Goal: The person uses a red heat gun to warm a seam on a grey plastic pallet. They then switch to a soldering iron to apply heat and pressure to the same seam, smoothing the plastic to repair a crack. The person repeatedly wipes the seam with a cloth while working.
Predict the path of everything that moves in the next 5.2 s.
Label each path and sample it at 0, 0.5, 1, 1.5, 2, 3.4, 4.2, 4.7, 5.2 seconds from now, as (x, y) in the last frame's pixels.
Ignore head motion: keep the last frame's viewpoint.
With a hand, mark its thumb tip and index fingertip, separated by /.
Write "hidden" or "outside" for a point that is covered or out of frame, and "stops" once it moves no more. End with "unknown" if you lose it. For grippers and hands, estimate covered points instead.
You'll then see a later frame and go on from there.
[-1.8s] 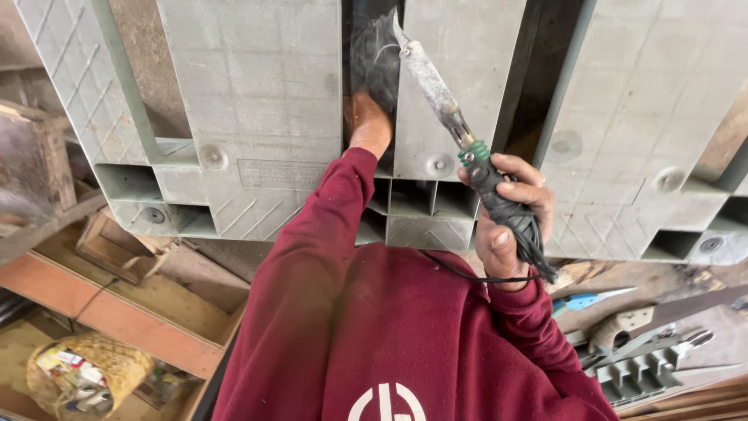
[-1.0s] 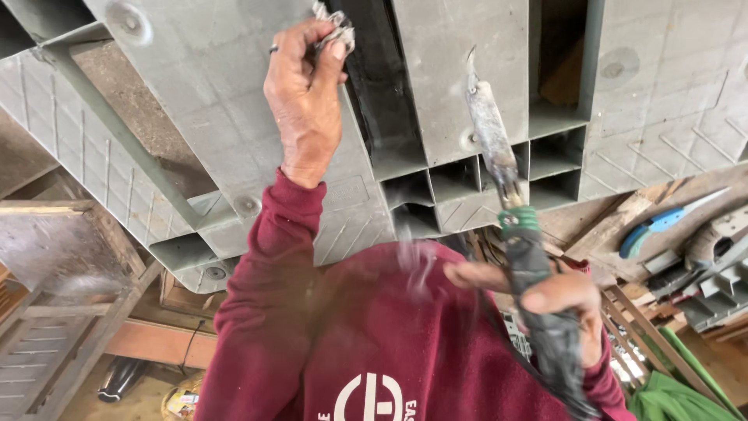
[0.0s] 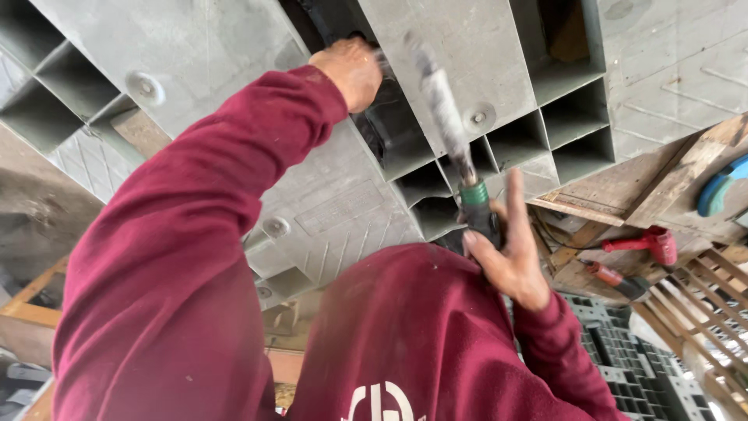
soldering iron with green and black handle: (473, 194) (477, 159) (442, 219) (389, 147) (384, 131) (384, 123) (389, 128) (383, 114) (379, 118)
crumpled grey-white cloth: (380, 58) (348, 38) (294, 3) (216, 49) stops
left hand: (349, 88)/(353, 85) (374, 54)/(378, 45) (278, 31)/(280, 13) (232, 25)/outside (284, 36)/(287, 16) outside outside stops
right hand: (470, 237)/(508, 173) (453, 196)/(484, 151) (443, 261)/(458, 205) (400, 193)/(399, 144) (392, 179)/(386, 130) (395, 172)/(384, 117) (398, 179)/(392, 123) (392, 164)/(388, 111) (390, 166)/(389, 114)

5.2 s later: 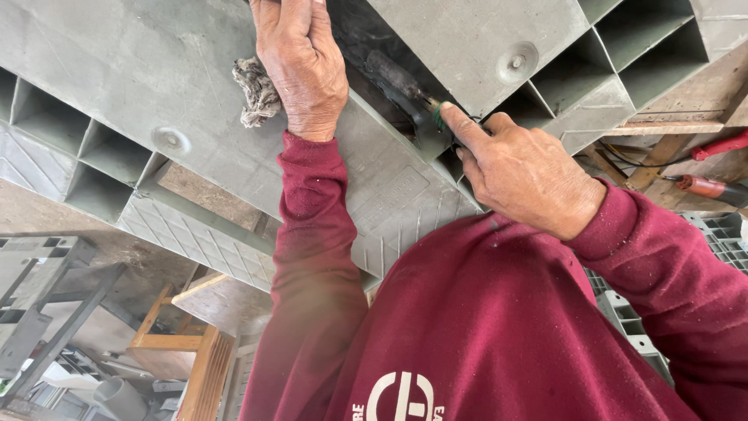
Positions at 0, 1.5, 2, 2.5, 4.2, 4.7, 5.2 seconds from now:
soldering iron with green and black handle: (439, 111) (446, 120) (444, 124) (440, 128) (426, 118) stops
right hand: (463, 159)/(450, 104) (469, 161)/(460, 106) (467, 165)/(459, 109) (459, 174)/(453, 117) (445, 158)/(438, 105) (446, 167)/(438, 109) (444, 169)/(435, 109)

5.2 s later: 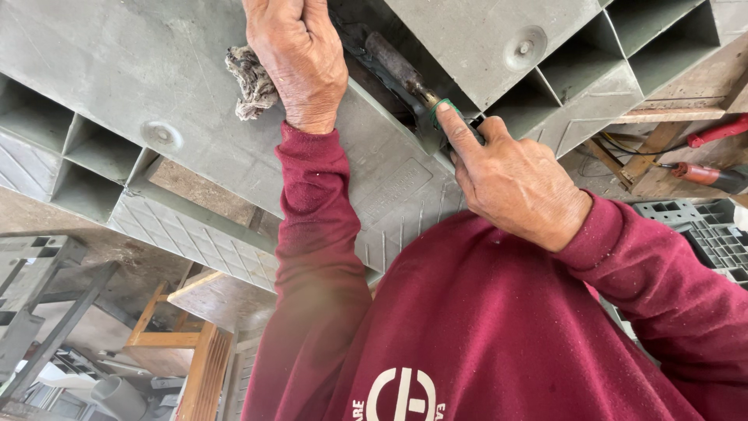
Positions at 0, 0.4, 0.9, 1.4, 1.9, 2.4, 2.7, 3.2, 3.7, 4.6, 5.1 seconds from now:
soldering iron with green and black handle: (441, 109) (441, 113) (439, 111) (434, 113) (441, 109) (437, 111) (441, 103) (433, 98) (437, 103) (437, 83) (435, 89)
left hand: outside outside outside outside outside/(303, 1) outside outside outside outside outside outside
right hand: (456, 162)/(448, 99) (463, 166)/(445, 105) (459, 160)/(451, 101) (453, 162)/(445, 102) (458, 162)/(446, 101) (457, 162)/(445, 104) (455, 156)/(443, 97) (455, 145)/(445, 87) (458, 147)/(448, 90) (461, 124)/(447, 67) (457, 136)/(445, 77)

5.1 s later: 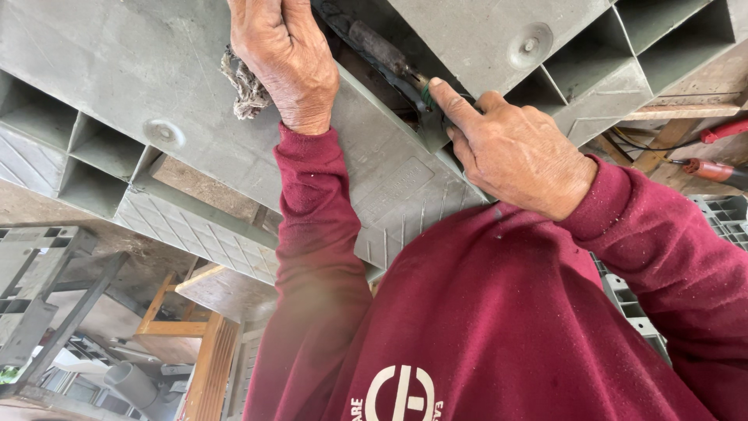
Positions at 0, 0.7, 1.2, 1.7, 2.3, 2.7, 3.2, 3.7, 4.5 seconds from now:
soldering iron with green and black handle: (430, 90) (435, 97) (445, 123) (470, 162) (437, 156) (395, 154) (379, 93) (400, 83) (405, 104)
left hand: outside outside outside (455, 178)/(469, 180) (451, 172)/(456, 181) (421, 202)/(370, 175) (347, 138)/(339, 133) (371, 133)/(367, 135) (414, 162)/(405, 164)
right hand: (453, 138)/(440, 79) (460, 144)/(448, 85) (471, 168)/(458, 111) (484, 219)/(483, 153) (548, 105)/(544, 53) (559, 8)/outside outside outside outside

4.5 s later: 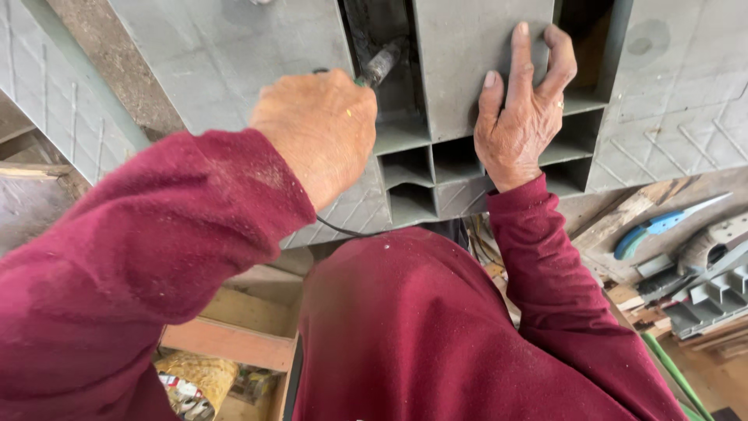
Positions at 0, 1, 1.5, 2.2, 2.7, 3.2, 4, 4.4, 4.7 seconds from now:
soldering iron with green and black handle: (362, 84) (352, 117) (362, 107) (356, 137) (350, 142) (359, 143) (368, 155) (337, 111) (376, 145)
left hand: (345, 138)/(335, 139) (339, 162)/(328, 107) (353, 161)/(342, 94) (350, 182)/(334, 124) (372, 182)/(324, 147) (390, 217)/(345, 165) (274, 100)/(270, 84) (266, 99)/(262, 81) (264, 98)/(263, 85)
right hand: (498, 79)/(524, 36) (484, 81)/(509, 35) (485, 84)/(509, 35) (485, 88)/(509, 41) (445, 143)/(440, 111) (371, 167)/(347, 178) (365, 200)/(384, 182) (334, 150)/(358, 117) (382, 194)/(404, 147)

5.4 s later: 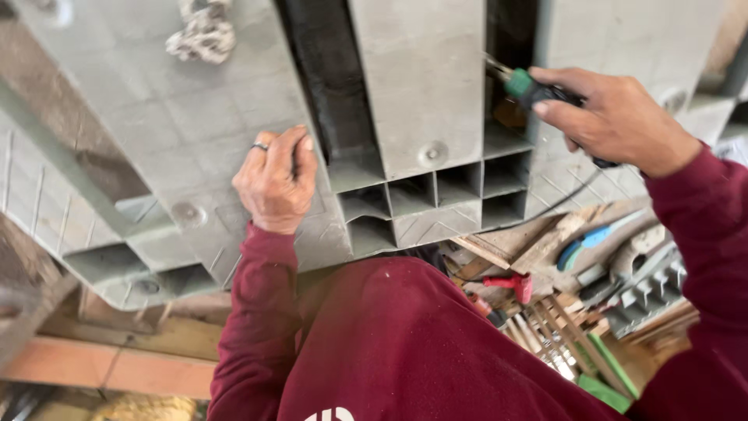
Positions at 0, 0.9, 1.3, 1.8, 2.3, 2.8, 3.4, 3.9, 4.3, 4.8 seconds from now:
soldering iron with green and black handle: (518, 83) (378, 179) (367, 160) (371, 161) (370, 159) (376, 166) (369, 153) stops
left hand: (304, 138)/(300, 129) (310, 132)/(307, 120) stops
right hand: (543, 115)/(541, 79) (382, 224)/(397, 175) (371, 199)/(380, 152) (372, 202)/(386, 154) (371, 199)/(385, 154) (381, 203)/(396, 166) (372, 185)/(384, 145) (374, 190)/(387, 146) (372, 201)/(384, 151) (370, 197)/(379, 148)

